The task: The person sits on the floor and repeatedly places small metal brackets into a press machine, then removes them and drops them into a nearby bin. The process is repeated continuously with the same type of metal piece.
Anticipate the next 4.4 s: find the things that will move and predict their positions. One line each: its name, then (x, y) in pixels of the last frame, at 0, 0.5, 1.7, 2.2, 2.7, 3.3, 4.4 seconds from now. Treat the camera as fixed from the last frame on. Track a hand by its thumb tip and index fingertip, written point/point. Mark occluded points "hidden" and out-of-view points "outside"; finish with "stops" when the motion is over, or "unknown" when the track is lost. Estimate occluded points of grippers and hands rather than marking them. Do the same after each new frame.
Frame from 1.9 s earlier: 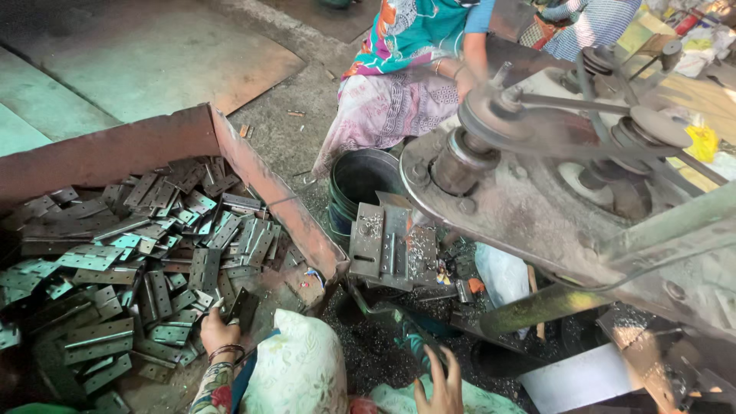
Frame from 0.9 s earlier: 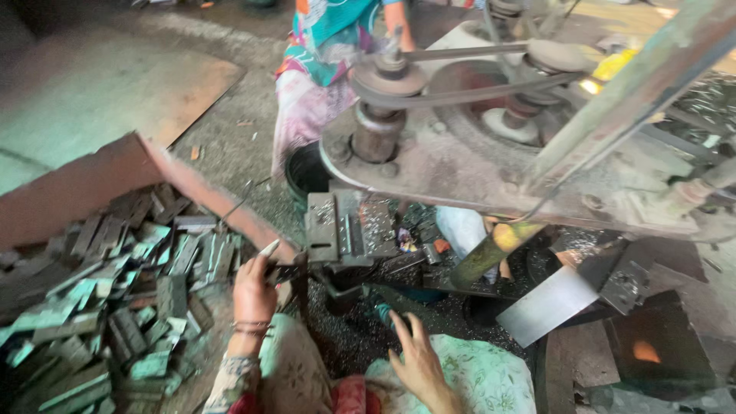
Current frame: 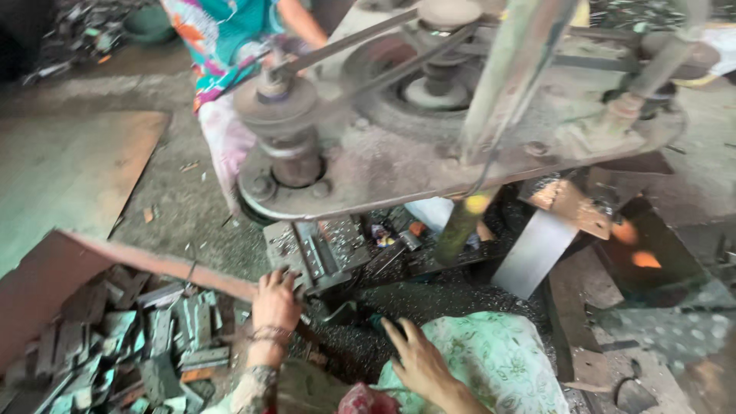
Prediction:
press lever with teal cloth-wrapped handle: (377, 323) (387, 327) (383, 333) (383, 345) (385, 341) (386, 343) (386, 317)
steel hinge with holes: (312, 252) (316, 237) hidden hidden hidden hidden hidden
steel hinge with holes: (301, 287) (329, 262) (323, 258) (324, 259) (321, 242) (316, 235) (316, 231)
left hand: (295, 302)/(294, 275) (326, 277)/(323, 264) (333, 284)/(328, 283) (331, 282)/(328, 284) (323, 273)/(322, 268) (315, 263)/(315, 258) (281, 277)/(268, 261)
right hand: (396, 363)/(389, 319) (391, 345)/(399, 322) (391, 352)/(398, 327) (387, 361)/(395, 337) (391, 350)/(397, 332) (392, 362)/(398, 335) (388, 333)/(390, 301)

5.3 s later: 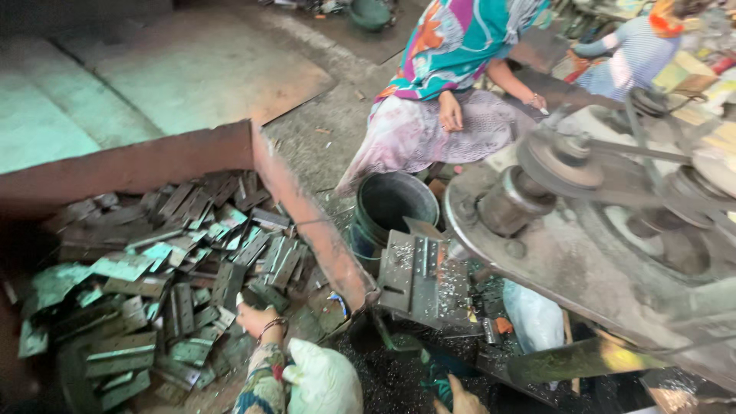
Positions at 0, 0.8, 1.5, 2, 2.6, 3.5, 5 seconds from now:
press lever with teal cloth-wrapped handle: (440, 386) (455, 388) (442, 385) (432, 396) (438, 396) (435, 392) (469, 408)
steel hinge with holes: (427, 260) (427, 260) (425, 255) (426, 243) hidden hidden hidden
steel hinge with holes: (253, 301) (395, 282) (419, 289) (419, 279) (422, 269) (423, 260) (422, 312)
left hand: (270, 303)/(239, 296) (394, 290)/(392, 261) (422, 307)/(417, 293) (417, 303)/(414, 294) (418, 291)/(417, 281) (418, 288)/(419, 272) (384, 308)/(403, 293)
right hand: (433, 402)/(449, 364) (446, 403)/(461, 373) (436, 403)/(453, 375) outside/(446, 395) outside/(449, 395) outside/(444, 398) (449, 339)/(461, 326)

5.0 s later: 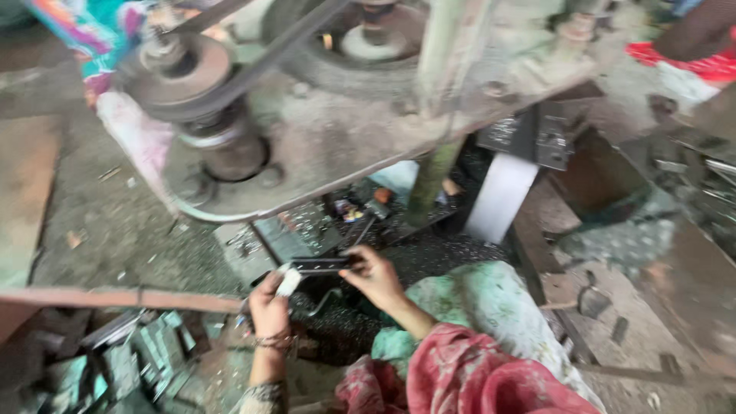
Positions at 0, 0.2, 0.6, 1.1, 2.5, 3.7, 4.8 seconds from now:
press lever with teal cloth-wrapped handle: (385, 322) (385, 322) (385, 319) (385, 315) (385, 303) (385, 293) (377, 310)
steel hinge with holes: (320, 265) (335, 255) (310, 256) (305, 241) (295, 225) (286, 215) (286, 215)
steel hinge with holes: hidden hidden hidden hidden hidden (152, 383) (227, 305)
left hand: (285, 295)/(287, 270) (297, 273)/(290, 251) (314, 275)/(305, 263) (321, 261)/(311, 261) (307, 247)/(298, 240) (193, 384)/(159, 389) (219, 323)/(193, 296)
right hand: (342, 275)/(344, 255) (354, 263)/(353, 247) (337, 284)/(320, 268) (405, 332)/(397, 300) (397, 319)/(395, 291) (399, 298)/(393, 265) (386, 316)/(384, 285)

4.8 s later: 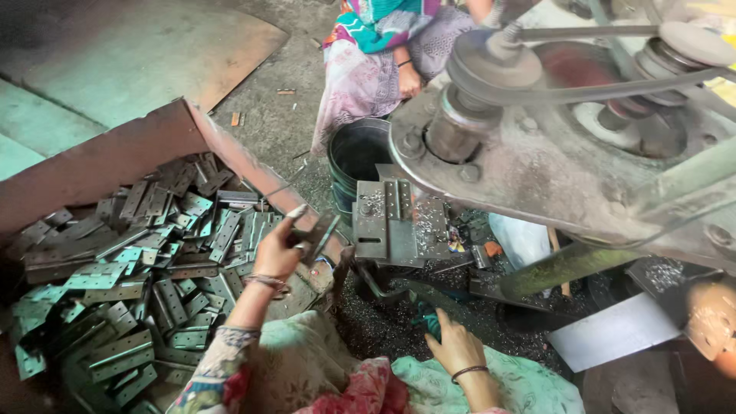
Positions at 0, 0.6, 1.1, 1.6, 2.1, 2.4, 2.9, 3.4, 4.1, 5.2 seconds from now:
press lever with teal cloth-wrapped handle: (432, 324) (431, 324) (429, 322) (432, 329) (431, 329) (425, 334) (422, 333) (425, 334) (416, 347) (435, 326)
steel hinge with holes: (398, 200) (393, 199) (393, 193) (392, 189) (394, 182) (392, 180) (388, 173) hidden hidden hidden
steel hinge with holes: (317, 237) (397, 238) (400, 234) (398, 229) (399, 221) (398, 220) (396, 215) (396, 203) (394, 210) (402, 241)
left hand: (303, 246)/(299, 213) (403, 263)/(394, 242) (396, 265)/(391, 258) (398, 256)/(390, 254) (392, 250)/(390, 242) (396, 239)/(390, 231) (391, 241)/(388, 236) (390, 231)/(387, 225) (392, 239)/(390, 230) (393, 276)/(393, 265)
right hand: (428, 335)/(441, 309) (426, 337)/(440, 306) (428, 340)/(441, 308) (429, 345)/(442, 317) (429, 349)/(444, 324) (421, 348)/(435, 329) (420, 346)/(433, 325) (425, 350)/(439, 330) (419, 358)/(434, 335) (430, 339)/(444, 312)

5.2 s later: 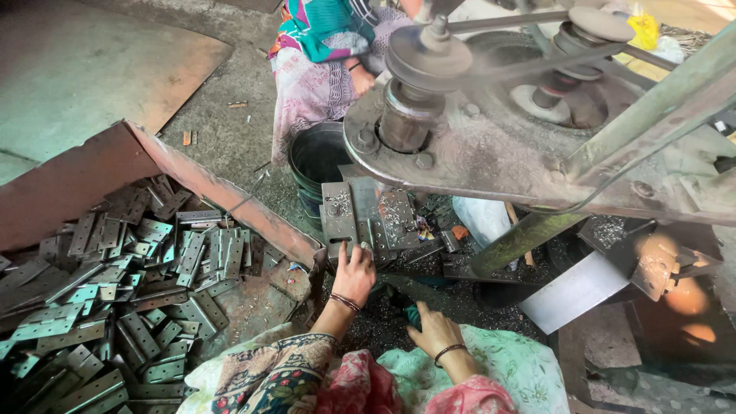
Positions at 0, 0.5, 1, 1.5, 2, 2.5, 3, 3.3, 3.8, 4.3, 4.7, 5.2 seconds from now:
press lever with teal cloth-wrapped handle: (413, 315) (407, 312) (423, 319) (414, 321) (407, 322) (407, 321) (406, 327) (413, 325) (422, 312) (422, 297) (420, 301) (417, 304)
steel hinge with holes: (371, 238) (366, 248) (395, 241) (374, 240) (370, 227) (366, 215) (366, 209) (366, 201) stops
steel hinge with holes: hidden hidden hidden hidden hidden hidden hidden hidden hidden hidden (210, 300) (234, 290)
left hand: (367, 274)/(367, 262) (372, 267)/(372, 249) (371, 243)/(363, 227) (381, 264)/(372, 255) (374, 250)/(367, 239) (368, 239)/(362, 232) (367, 243)/(363, 238) (373, 237)/(366, 230) (366, 228)/(356, 213) (210, 329)/(204, 320) (222, 312)/(208, 300) (230, 300)/(217, 282)
right hand: (410, 329)/(421, 301) (407, 327)/(419, 304) (409, 256)/(415, 241) (397, 295)/(399, 268) (417, 352)/(423, 320) (410, 349)/(420, 320) (406, 348)/(419, 326) (414, 341)/(423, 316) (421, 329)/(431, 298) (425, 311)/(432, 280) (424, 314)/(430, 283) (415, 318)/(423, 289)

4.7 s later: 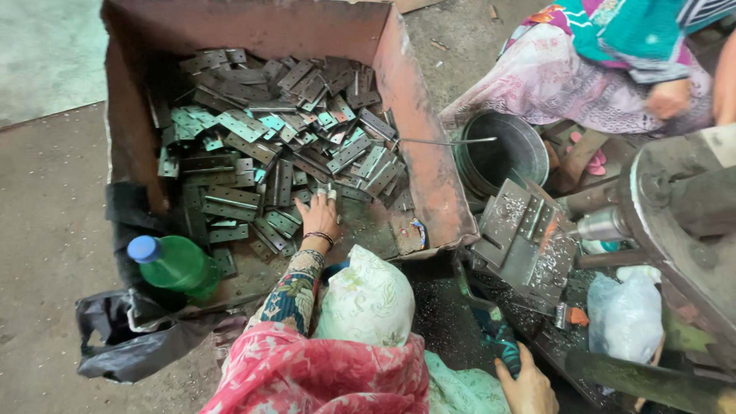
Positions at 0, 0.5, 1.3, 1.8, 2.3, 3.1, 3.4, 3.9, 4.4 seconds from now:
press lever with teal cloth-wrapped handle: (504, 348) (507, 353) (498, 358) (502, 356) (473, 356) (489, 358) (474, 360) (474, 359) (497, 357)
steel hinge with holes: (536, 221) (536, 221) (536, 221) (538, 220) (545, 212) (548, 194) hidden hidden hidden
steel hinge with holes: (330, 195) (353, 203) (499, 257) (515, 258) (520, 251) (529, 232) (530, 234) (535, 223) (522, 240)
left hand: (332, 212)/(329, 194) (345, 208)/(346, 186) (501, 245)/(512, 221) (497, 271)/(508, 252) (506, 272)/(503, 257) (509, 252)/(508, 243) (510, 255)/(506, 244) (516, 253)/(517, 235) (505, 268)/(504, 252)
right hand: (497, 362)/(522, 341) (495, 363)/(519, 344) (484, 363)/(511, 346) (485, 363)/(509, 347) (461, 362)/(483, 354) (475, 372)/(498, 357) (457, 367)/(481, 359) (457, 369)/(483, 359) (482, 368)/(506, 352)

